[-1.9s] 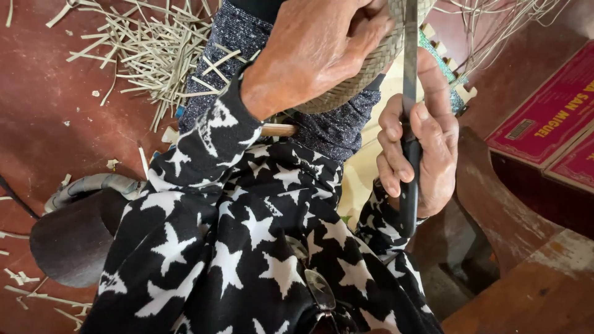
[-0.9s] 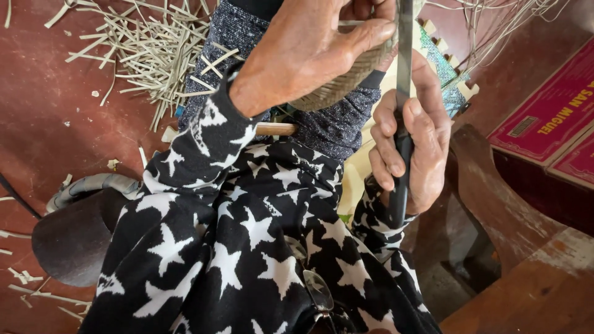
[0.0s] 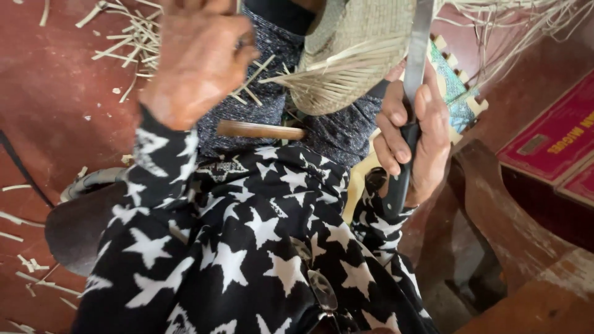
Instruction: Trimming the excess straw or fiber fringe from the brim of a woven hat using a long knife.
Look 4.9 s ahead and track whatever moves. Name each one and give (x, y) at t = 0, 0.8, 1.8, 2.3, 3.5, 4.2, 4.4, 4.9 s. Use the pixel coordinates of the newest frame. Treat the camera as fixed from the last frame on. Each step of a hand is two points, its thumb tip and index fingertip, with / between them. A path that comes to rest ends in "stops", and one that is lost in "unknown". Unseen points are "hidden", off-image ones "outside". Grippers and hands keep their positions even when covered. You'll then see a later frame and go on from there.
long knife with black handle: (411, 102) (398, 96) (400, 103) (384, 92) (402, 90) (403, 99) (406, 112) (419, 122)
woven straw hat: (357, 46) outside (393, 5) outside (367, 25) (366, 40) (362, 42) (378, 44)
left hand: (260, 54)/(243, 53) (384, 44)/(374, 45) (386, 43)/(371, 44) (374, 44)/(374, 44) (367, 98)/(351, 80) (379, 87)/(370, 87) (381, 99)/(372, 91) (382, 83)/(369, 87)
right hand: (424, 95)/(411, 63) (406, 102)/(392, 58) (410, 113)/(397, 65) (388, 97)/(380, 57) (414, 104)/(397, 89) (412, 116)/(390, 87) (416, 134)/(395, 100) (424, 151)/(400, 122)

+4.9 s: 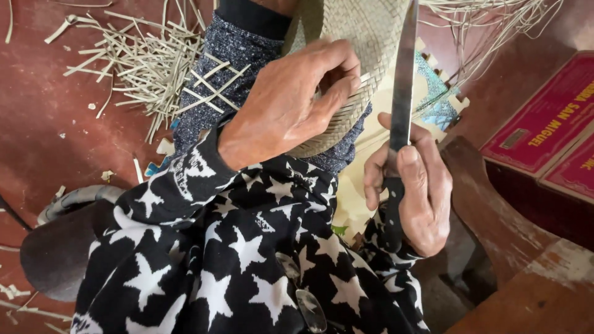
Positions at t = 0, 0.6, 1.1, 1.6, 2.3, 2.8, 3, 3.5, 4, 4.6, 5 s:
long knife with black handle: (400, 121) (384, 102) (382, 101) (398, 92) (384, 113) (377, 106) (375, 103) (372, 91) (368, 94) (382, 95) (388, 112)
woven straw hat: (353, 42) (353, 41) (346, 36) (337, 69) (350, 50) (351, 53) (352, 49) (346, 41) (340, 41) (327, 69) (327, 69)
left hand: (360, 82)/(347, 87) (362, 92)/(355, 92) (367, 87)/(358, 91) (295, 55)/(288, 75) (354, 89)/(336, 87) (357, 84)/(354, 73) (356, 86)/(352, 76) (356, 84)/(343, 88) (354, 81)/(342, 92) (289, 43)/(279, 66) (320, 74)/(309, 81)
right hand: (406, 151)/(381, 120) (389, 129)/(375, 131) (387, 131)/(378, 138) (373, 119)/(391, 117) (388, 142)/(370, 128) (375, 139)/(394, 90) (374, 138)/(392, 87) (376, 133)/(391, 85) (374, 134)/(387, 81) (381, 117)/(405, 73) (388, 148)/(404, 103)

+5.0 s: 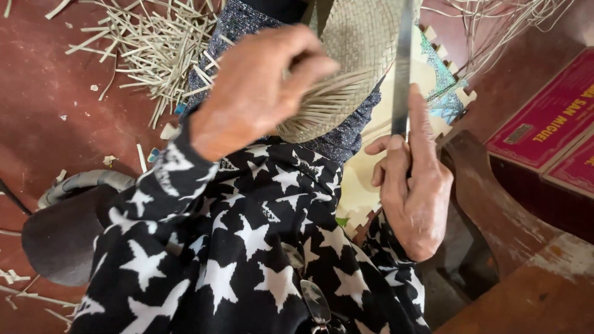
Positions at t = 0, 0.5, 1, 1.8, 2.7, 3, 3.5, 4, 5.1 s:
long knife with black handle: (401, 102) (387, 102) (392, 91) (387, 90) (426, 99) (388, 105) (386, 98) (384, 93) (387, 106)
woven straw hat: (353, 51) (370, 42) (368, 39) (363, 28) (352, 51) (352, 51) (375, 44) (366, 35) (358, 51)
left hand: (333, 61)/(321, 69) (365, 71)/(361, 74) (365, 72)/(369, 74) (367, 75)/(375, 76) (256, 36)/(252, 35) (341, 66)/(328, 69) (373, 73)/(363, 76) (372, 82)/(353, 85) (340, 72)/(329, 74)
right hand: (399, 140)/(418, 93) (384, 138)/(403, 91) (391, 135)/(411, 88) (384, 132)/(407, 87) (421, 129)/(445, 86) (387, 137)/(405, 95) (382, 132)/(404, 87) (381, 125)/(402, 83) (382, 137)/(405, 92)

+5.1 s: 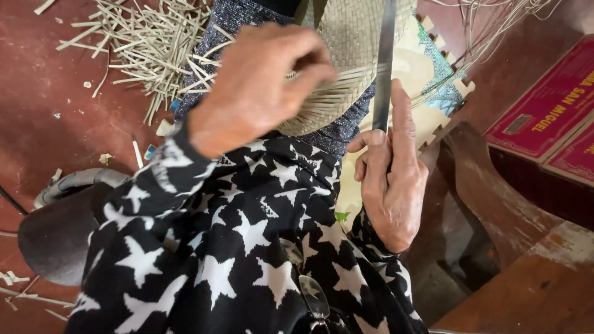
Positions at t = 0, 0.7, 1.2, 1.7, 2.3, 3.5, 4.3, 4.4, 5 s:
long knife with black handle: (381, 102) (375, 94) (375, 82) (376, 89) (372, 84) (372, 102) (372, 80) (369, 76) (388, 103)
woven straw hat: (351, 46) (358, 31) (352, 29) (356, 37) (348, 33) (351, 47) (356, 35) (350, 31) (336, 56)
left hand: (333, 69)/(322, 71) (365, 72)/(352, 76) (367, 87)/(358, 80) (358, 74)/(349, 78) (364, 83)/(360, 82) (358, 84)/(335, 87) (363, 76)/(352, 83) (363, 85)/(356, 91) (254, 81)/(234, 58)
right hand: (377, 133)/(399, 87) (370, 130)/(393, 84) (373, 117)/(384, 99) (373, 116)/(396, 69) (366, 113)/(389, 70) (373, 133)/(393, 89) (369, 130)/(392, 81) (365, 125)/(388, 77) (371, 138)/(389, 113)

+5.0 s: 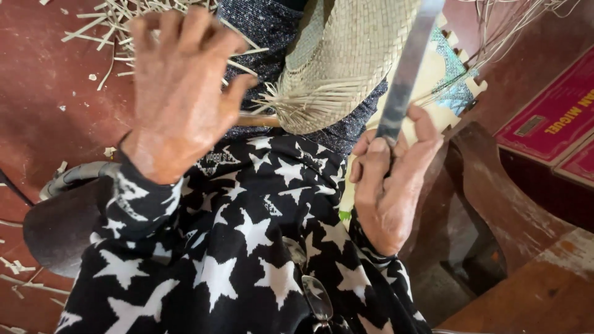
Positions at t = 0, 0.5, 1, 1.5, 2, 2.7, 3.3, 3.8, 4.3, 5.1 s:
long knife with black handle: (396, 102) (376, 93) (375, 88) (390, 104) (380, 106) (371, 98) (374, 40) (388, 97) (368, 102) (367, 90)
woven straw hat: (343, 51) (360, 30) (357, 24) (345, 46) (354, 38) (356, 30) (353, 19) (344, 41) (355, 30) (354, 35)
left hand: (257, 76)/(238, 52) (356, 81)/(342, 82) (358, 87)/(354, 86) (260, 63)/(247, 65) (348, 103)/(328, 88) (356, 80)/(346, 86) (350, 105)/(349, 97) (258, 68)/(244, 50) (353, 90)/(338, 85) (348, 91)/(337, 98)
right hand: (378, 139)/(397, 112) (368, 133)/(390, 88) (370, 132)/(395, 83) (375, 136)/(409, 92) (366, 141)/(402, 94) (357, 126)/(342, 98) (353, 109)/(388, 64) (372, 140)/(406, 97) (360, 137)/(388, 92) (361, 138)/(385, 93)

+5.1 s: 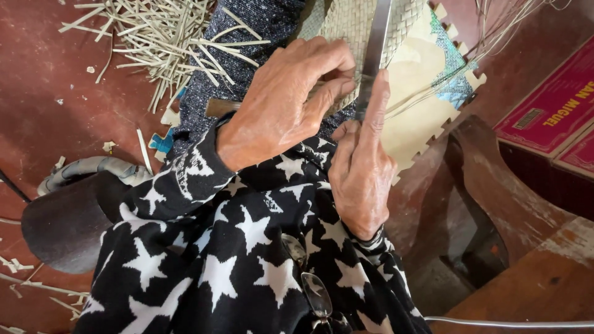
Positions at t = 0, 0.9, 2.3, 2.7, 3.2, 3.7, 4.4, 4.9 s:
long knife with black handle: (368, 83) (382, 115) (351, 122) (352, 118) (391, 120) (348, 122) (357, 127) (351, 128)
woven straw hat: (355, 28) (343, 52) (364, 44) (362, 40) (346, 58) (359, 44) (364, 41) (367, 46)
left hand: (349, 84)/(338, 91) (256, 52)/(247, 39) (350, 89)/(343, 89) (345, 89)/(341, 98) (242, 49)/(232, 57) (349, 90)/(329, 90) (350, 87)/(339, 89) (347, 87)/(340, 91)
right hand: (361, 131)/(385, 86) (381, 148)/(402, 103) (346, 161)/(338, 124) (354, 143)/(335, 129) (379, 170)/(360, 139) (344, 169)/(333, 135) (355, 162)/(337, 133) (349, 162)/(334, 134)

